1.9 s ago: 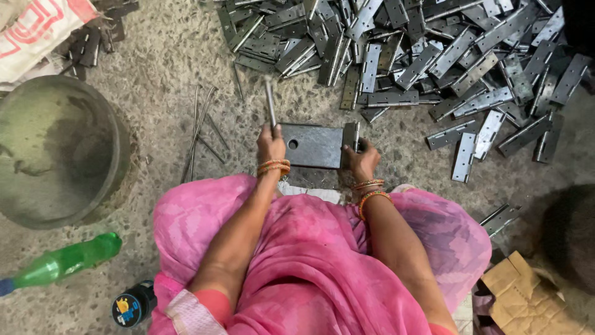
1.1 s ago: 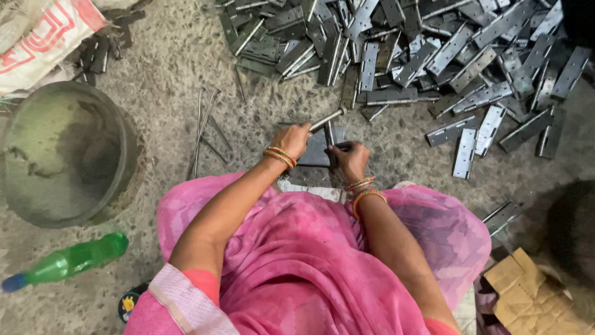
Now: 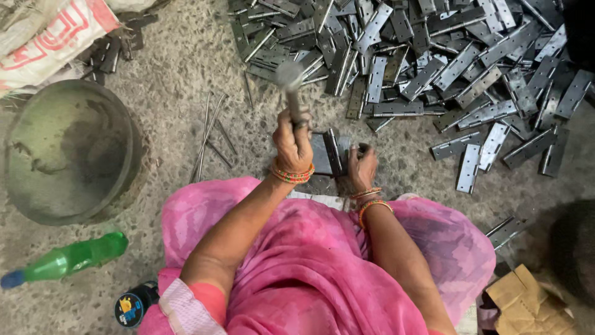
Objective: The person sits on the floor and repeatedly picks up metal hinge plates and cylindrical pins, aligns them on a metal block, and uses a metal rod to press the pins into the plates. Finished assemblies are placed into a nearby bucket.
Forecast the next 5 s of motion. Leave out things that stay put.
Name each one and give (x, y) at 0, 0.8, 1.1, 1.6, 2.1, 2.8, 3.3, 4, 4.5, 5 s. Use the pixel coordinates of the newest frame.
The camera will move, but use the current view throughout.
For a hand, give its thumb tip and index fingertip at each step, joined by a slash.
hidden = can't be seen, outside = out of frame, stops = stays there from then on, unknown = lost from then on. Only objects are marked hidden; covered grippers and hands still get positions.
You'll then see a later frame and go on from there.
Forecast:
metal rod with bolt head: (293, 100) (325, 116) (309, 161) (312, 158) (311, 150) (264, 134) (257, 132) (256, 137) stops
steel hinge: (334, 152) (323, 152) (334, 151) (340, 155) (351, 159) (351, 153) (414, 131) outside stops
left hand: (301, 125)/(302, 118) (302, 140)/(297, 141) (292, 167)/(288, 163) (302, 163)/(297, 161) (312, 157)/(307, 157) (279, 143)/(278, 148) (293, 141)/(282, 137) (299, 144)/(293, 141) (298, 148)/(291, 146) (311, 155)/(311, 146)
right hand: (352, 146)/(362, 143) (326, 165)/(337, 161) (336, 162)/(348, 159) (338, 165)/(350, 165) (349, 168)/(356, 164) (350, 156)/(348, 157) (417, 146)/(416, 140) outside (467, 144)/(466, 142) (408, 133)/(416, 127)

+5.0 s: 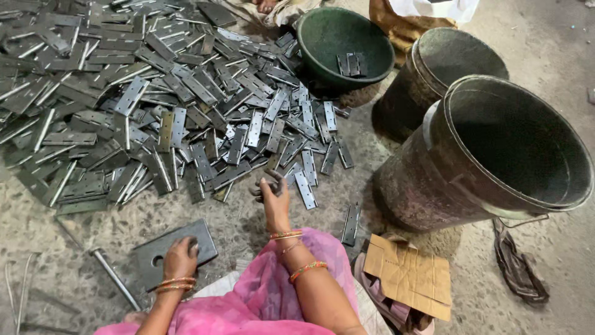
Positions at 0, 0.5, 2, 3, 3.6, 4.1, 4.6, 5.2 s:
steel hinge: (229, 176) (235, 172) (198, 208) (199, 225) (199, 231) (210, 201) (231, 200) (226, 209)
left hand: (197, 245)/(193, 236) (227, 194)/(218, 172) (185, 228)/(182, 214) (184, 241)/(180, 235) (182, 249)/(178, 240) (206, 223)/(196, 219) (210, 221)/(205, 214) (206, 231)/(206, 224)
right hand: (263, 181)/(268, 173) (254, 183)/(259, 175) (236, 188)/(239, 180) (228, 189)/(235, 180) (230, 192)/(237, 181) (218, 203)/(234, 188) (211, 210)/(223, 202) (207, 223)/(217, 203)

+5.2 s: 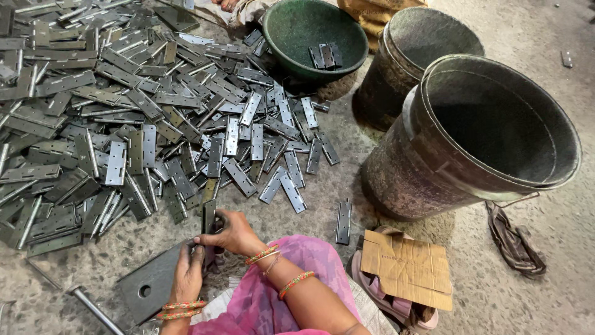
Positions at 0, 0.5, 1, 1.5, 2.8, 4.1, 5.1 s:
steel hinge: (208, 230) (209, 230) (217, 227) (227, 215) (239, 194) (226, 211) (186, 191)
left hand: (198, 247)/(197, 240) (199, 246)/(204, 243) (195, 231)/(198, 224) (246, 222)/(368, 249) (242, 205)/(258, 209) (218, 228)/(220, 225) (173, 229)/(177, 234)
right hand: (197, 240)/(205, 218) (198, 241)/(206, 220) (208, 224)/(221, 213) (219, 216)/(234, 204) (228, 211)/(236, 201) (215, 219)/(229, 205) (158, 225)/(177, 205)

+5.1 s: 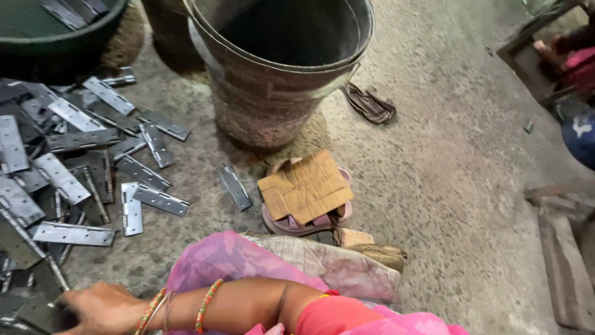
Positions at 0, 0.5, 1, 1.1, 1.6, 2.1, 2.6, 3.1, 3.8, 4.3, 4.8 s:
steel hinge: (51, 282) (53, 280) (54, 284) (56, 286) (108, 316) (118, 331) (113, 293) (141, 277) (134, 270) (138, 301) (138, 301)
right hand: outside/(57, 301) outside/(28, 311) outside/(54, 313) outside/(69, 313) (113, 311)/(121, 294) (113, 307)/(115, 296) (113, 254)/(117, 260) (133, 224)/(142, 232) (144, 234)/(154, 220) (137, 210)/(139, 197) unknown

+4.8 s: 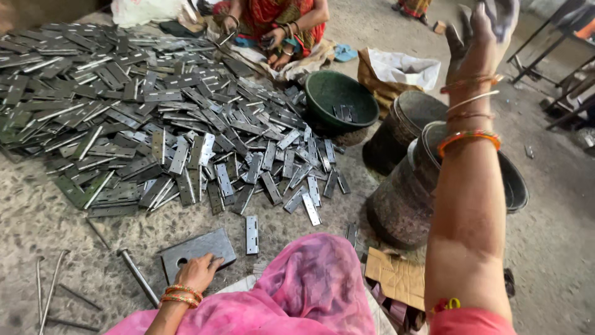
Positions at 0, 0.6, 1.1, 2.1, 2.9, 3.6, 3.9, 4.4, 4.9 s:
metal rod with bolt head: (140, 279) (140, 279) (140, 279) (140, 279) (140, 279) (133, 271) (131, 273) (129, 270) (177, 241)
left hand: (222, 259)/(211, 262) (210, 276)/(200, 279) (214, 268)/(204, 271) (226, 267)/(213, 271) (223, 255)/(211, 259) (151, 282)/(138, 293) (139, 293)/(121, 294) (139, 274)/(145, 276) (182, 252)/(181, 258)
right hand: (472, 16)/outside outside (325, 242)/(317, 237) (300, 225)/(294, 215) (287, 206)/(283, 201) (246, 247)/(268, 229) (245, 253)/(261, 232) (240, 246)/(252, 242) (242, 254)/(255, 238)

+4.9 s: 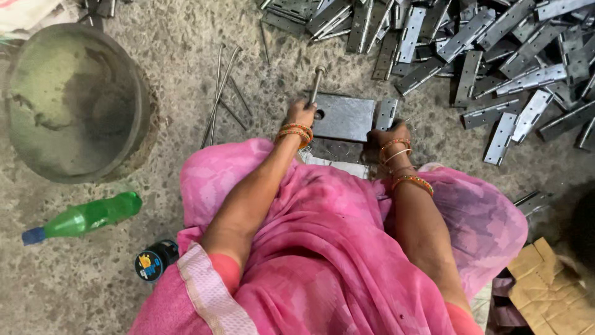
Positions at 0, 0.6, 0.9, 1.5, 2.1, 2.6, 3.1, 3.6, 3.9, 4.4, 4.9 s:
metal rod with bolt head: (315, 88) (468, 78) (397, 106) (456, 83) (350, 97) (368, 59) (348, 114) (360, 82) (349, 120) (353, 121) (331, 108)
steel hinge: (386, 115) (370, 115) (362, 115) (366, 128) (360, 112) (358, 111) (356, 112) (366, 115) (370, 114) (364, 121) (377, 122)
left hand: (320, 98)/(316, 103) (390, 106)/(403, 79) (355, 103)/(371, 95) (387, 97)/(401, 80) (339, 105)/(334, 103) (349, 84)/(346, 73) (341, 123)/(337, 125) (345, 101)/(337, 104) (340, 122)/(330, 124) (339, 128)/(333, 125) (330, 113)/(323, 117)
right hand: (369, 133)/(392, 124) (356, 120)/(362, 116) (351, 123)/(357, 121) (354, 124)/(363, 119) (346, 128)/(365, 121) (351, 123)/(360, 108) (357, 119)/(362, 114) (368, 118)/(383, 113) (373, 117)/(384, 116) (369, 123)/(384, 121) (374, 111)/(378, 115)

